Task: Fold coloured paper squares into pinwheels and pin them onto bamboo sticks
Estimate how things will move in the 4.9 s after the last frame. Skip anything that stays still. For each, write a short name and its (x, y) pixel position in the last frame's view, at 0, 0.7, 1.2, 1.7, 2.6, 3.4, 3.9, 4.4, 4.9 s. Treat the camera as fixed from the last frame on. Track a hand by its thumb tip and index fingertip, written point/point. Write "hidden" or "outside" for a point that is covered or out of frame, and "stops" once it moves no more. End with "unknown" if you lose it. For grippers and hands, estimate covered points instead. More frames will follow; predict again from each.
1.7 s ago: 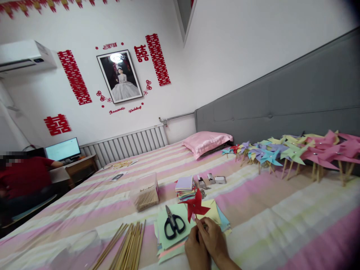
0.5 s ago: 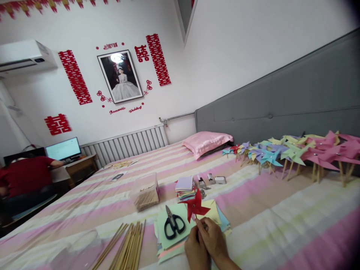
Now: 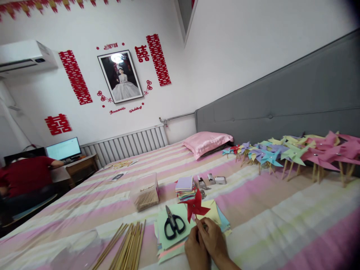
right hand: (198, 219)/(199, 228) (198, 219)/(199, 228) (198, 219)/(199, 228) (199, 219)/(199, 228) (199, 219)/(199, 229) (198, 219)/(202, 215) (201, 211)/(206, 201) (193, 203)/(193, 199) (193, 205)/(189, 201)

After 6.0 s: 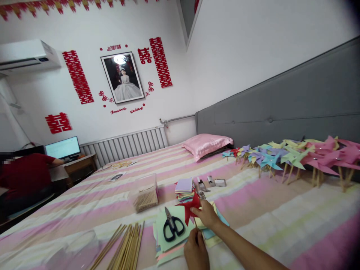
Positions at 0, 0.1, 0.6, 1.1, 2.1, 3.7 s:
red paper pinwheel on a stick: (191, 206) (191, 206) (191, 209) (190, 211) (197, 209) (218, 174)
right hand: (193, 208)/(191, 206) (193, 208)/(190, 205) (209, 198)/(208, 200) (210, 208)/(211, 218) (202, 226)/(200, 224) (212, 193)/(210, 198)

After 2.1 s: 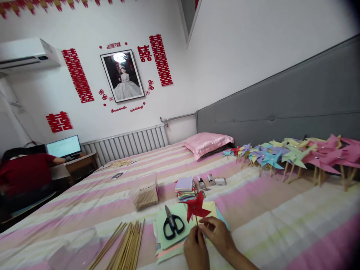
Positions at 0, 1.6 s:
red paper pinwheel on a stick: (196, 208) (218, 173)
right hand: (202, 224)/(200, 222) (212, 192)/(210, 196)

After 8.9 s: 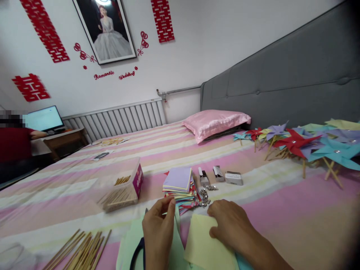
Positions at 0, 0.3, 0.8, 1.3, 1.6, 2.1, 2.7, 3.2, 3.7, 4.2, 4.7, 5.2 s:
pale yellow paper square: (205, 241) (203, 240) (204, 241) (202, 213) (202, 217) (189, 206) (195, 197) (201, 209) (197, 212) (195, 215) (197, 215) (199, 215)
left hand: (176, 200)/(175, 198) (178, 200)/(179, 199) (184, 200)/(186, 202) (194, 202)/(203, 200) (204, 209)/(206, 206) (186, 200)/(190, 195) (192, 200)/(193, 192) (180, 197)/(191, 191) (188, 201)/(192, 191) (187, 200)/(193, 198) (192, 201)/(198, 201) (195, 204)/(201, 202)
right hand: (218, 232)/(212, 217) (210, 247)/(212, 223) (217, 225)/(210, 221) (207, 194)/(206, 196) (204, 196)/(201, 195) (211, 184)/(209, 183) (207, 193)/(205, 194) (207, 194)/(209, 199) (210, 202)/(207, 209) (214, 220)/(209, 222) (207, 219)/(208, 219) (205, 215)/(206, 215)

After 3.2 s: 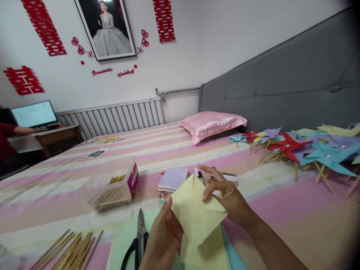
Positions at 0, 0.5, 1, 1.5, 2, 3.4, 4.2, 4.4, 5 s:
pale yellow paper square: (196, 210) (192, 213) (190, 216) (192, 216) (194, 216) (192, 211) (192, 210) (194, 210) (200, 218)
left hand: (175, 197)/(186, 192) (184, 202)/(187, 192) (183, 200)/(188, 199) (187, 202)/(193, 202) (190, 205)/(196, 203) (192, 205)/(194, 197) (194, 205)/(195, 196) (193, 204)/(195, 196) (198, 217)/(198, 219)
right hand: (202, 195)/(204, 200) (205, 203)/(202, 210) (208, 222)/(203, 224) (202, 220)/(202, 220) (200, 216)/(201, 217) (199, 207)/(195, 196) (197, 205)/(194, 174) (198, 204)/(196, 174) (204, 214)/(193, 186)

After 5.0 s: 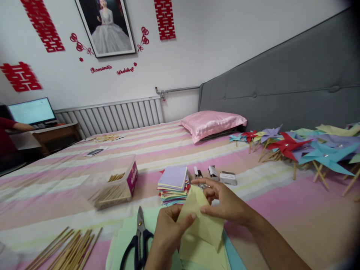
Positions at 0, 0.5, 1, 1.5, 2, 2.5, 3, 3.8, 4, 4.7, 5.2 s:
pale yellow paper square: (199, 215) (198, 217) (184, 207) (182, 205) (185, 207) (189, 206) (190, 206) (190, 207) (189, 206) (193, 206) (193, 209)
left hand: (197, 214)/(197, 216) (201, 217)/(199, 220) (183, 201)/(183, 198) (180, 200)/(179, 194) (184, 201)/(187, 198) (187, 199)/(190, 202) (191, 201)/(193, 203) (193, 202)/(193, 201) (188, 199)/(191, 196) (195, 203)/(197, 197) (196, 205)/(196, 197)
right hand: (203, 211)/(192, 184) (200, 213)/(189, 188) (204, 187)/(200, 177) (203, 212)/(192, 206) (196, 211)/(195, 211) (193, 205)/(195, 208) (192, 204)/(196, 207) (192, 202)/(198, 207) (193, 201)/(197, 195) (195, 204)/(194, 174) (195, 206)/(192, 178)

